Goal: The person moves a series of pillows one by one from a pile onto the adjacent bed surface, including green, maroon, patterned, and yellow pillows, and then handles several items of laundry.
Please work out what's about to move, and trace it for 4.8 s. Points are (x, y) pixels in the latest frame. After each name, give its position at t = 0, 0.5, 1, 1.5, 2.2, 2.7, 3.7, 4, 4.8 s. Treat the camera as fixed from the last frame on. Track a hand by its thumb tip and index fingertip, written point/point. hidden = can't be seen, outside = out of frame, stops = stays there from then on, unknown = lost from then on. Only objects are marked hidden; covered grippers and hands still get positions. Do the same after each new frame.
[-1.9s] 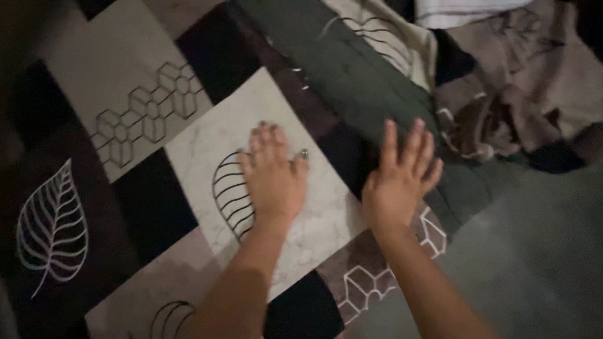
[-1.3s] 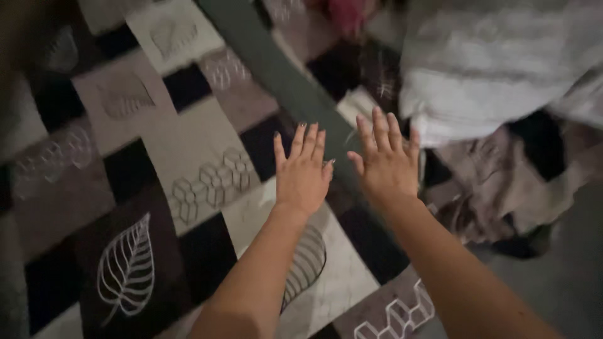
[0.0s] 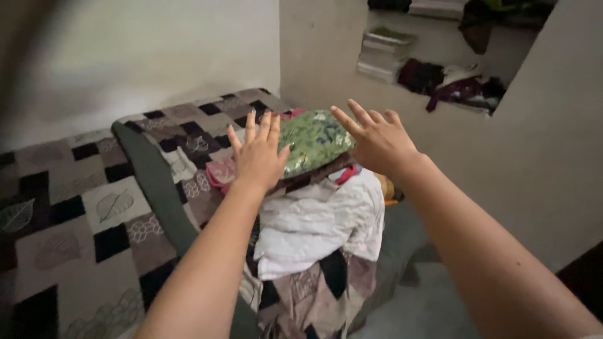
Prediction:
green floral pillow: (311, 143) (311, 143) (311, 143) (311, 143) (312, 150) (312, 151) (264, 113) (249, 121) (85, 188)
left hand: (288, 148)/(275, 116) (303, 99)/(291, 76) (300, 86)/(289, 72) (290, 121)/(278, 115) (255, 138)/(241, 151) (232, 159)/(221, 178) (144, 128)/(128, 151) (115, 145)/(94, 169) outside
right hand: (355, 153)/(334, 107) (370, 95)/(352, 54) (360, 72)/(344, 42) (323, 111)/(317, 97) (329, 108)/(333, 110) (342, 102)/(352, 115) (293, 62)/(301, 71) (273, 67)/(277, 69) (165, 109)/(194, 105)

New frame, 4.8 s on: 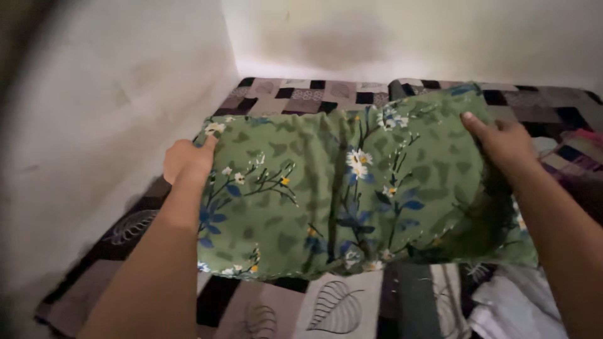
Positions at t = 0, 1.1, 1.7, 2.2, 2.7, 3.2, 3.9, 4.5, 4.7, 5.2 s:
green floral pillow: (353, 188) (190, 182) (184, 184) (179, 196) (149, 185) stops
left hand: (216, 138)/(193, 151) (113, 194)/(99, 208) (124, 237)/(125, 253) (169, 226)/(151, 226) (174, 150)/(161, 136) (191, 100)/(178, 82) (265, 82)/(255, 64) (361, 95)/(350, 73) (411, 112)/(397, 91) (548, 127)/(523, 106)
right hand: (465, 118)/(500, 124) (242, 130)/(261, 128) (198, 137)/(214, 128) (186, 202)/(188, 180) (201, 155)/(194, 125) (254, 109)/(239, 77) (346, 90)/(344, 34) (478, 99)/(463, 48) (556, 119)/(543, 67) outside

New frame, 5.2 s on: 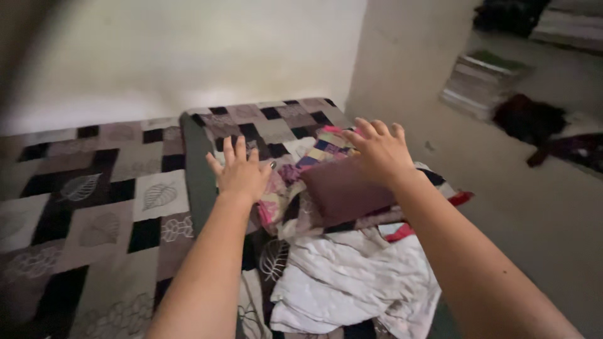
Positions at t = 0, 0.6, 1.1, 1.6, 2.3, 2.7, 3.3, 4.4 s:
maroon square cushion: (349, 191) (349, 191) (355, 195) (355, 192) (333, 169) (295, 163) (134, 182) outside
left hand: (270, 164)/(254, 149) (313, 188)/(298, 178) (335, 191)/(309, 190) (336, 189)/(320, 194) (292, 165)/(282, 173) (239, 159)/(228, 164) outside/(6, 207) outside
right hand: (358, 161)/(346, 133) (382, 164)/(376, 143) (371, 176)/(380, 168) (373, 173)/(391, 169) (354, 140)/(368, 146) (327, 120)/(336, 128) (195, 104)/(212, 118) outside

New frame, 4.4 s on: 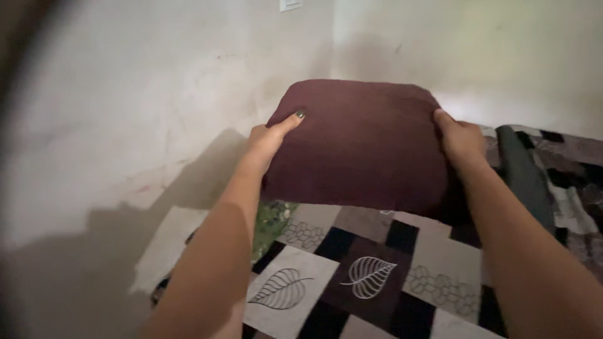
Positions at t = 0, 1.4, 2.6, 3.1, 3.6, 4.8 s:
maroon square cushion: (363, 148) (321, 195) (313, 213) (291, 190) (291, 190) hidden
left hand: (298, 116)/(287, 129) (286, 184)/(274, 191) (297, 216)/(299, 195) (313, 166)/(325, 144) (347, 124)/(361, 94) (602, 172)/outside
right hand: (438, 111)/(443, 127) (363, 202)/(366, 210) (331, 209)/(329, 190) (352, 169)/(349, 147) (418, 133)/(409, 97) outside

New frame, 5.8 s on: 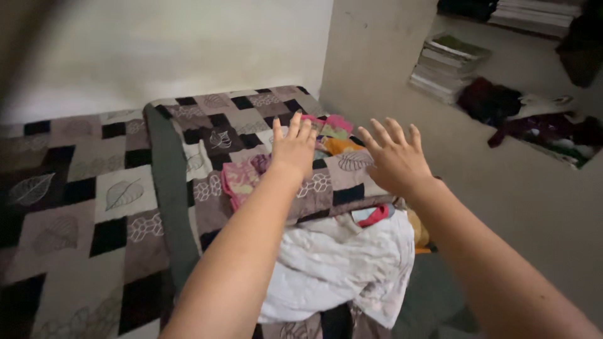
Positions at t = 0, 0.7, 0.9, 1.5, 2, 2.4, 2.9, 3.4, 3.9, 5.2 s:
leaf-patterned patchwork pillow: (339, 186) (339, 186) (339, 186) (339, 186) (346, 189) (347, 193) (354, 159) (342, 153) (287, 155) outside
left hand: (303, 163)/(312, 129) (327, 171)/(326, 151) (325, 177)/(322, 160) (319, 183)/(310, 172) (278, 187)/(267, 195) (274, 184)/(266, 197) (263, 159)/(254, 169) (226, 143)/(224, 149) (147, 169)/(146, 175) outside
right hand: (371, 172)/(363, 129) (374, 154)/(367, 130) (366, 162)/(364, 141) (348, 167)/(350, 157) (385, 155)/(401, 158) (410, 174)/(416, 180) (429, 129)/(432, 132) (407, 106)/(412, 115) (347, 90)/(353, 98) (96, 151)/(115, 155)

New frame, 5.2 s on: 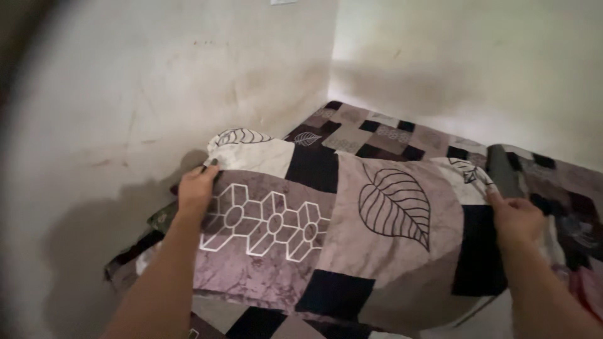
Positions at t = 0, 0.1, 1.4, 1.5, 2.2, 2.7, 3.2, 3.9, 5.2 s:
leaf-patterned patchwork pillow: (344, 235) (331, 224) (275, 201) (277, 197) (208, 181) (208, 181) (208, 181) hidden hidden
left hand: (215, 166)/(213, 170) (208, 162)/(203, 165) (202, 260)/(206, 271) (204, 259)/(194, 265) (287, 182)/(280, 163) (350, 164)/(350, 136) (456, 165)/(452, 132) outside outside
right hand: (490, 193)/(502, 206) (472, 185)/(482, 199) (291, 183)/(297, 166) (301, 186)/(304, 167) (371, 184)/(376, 153) (484, 209)/(508, 166) outside unknown

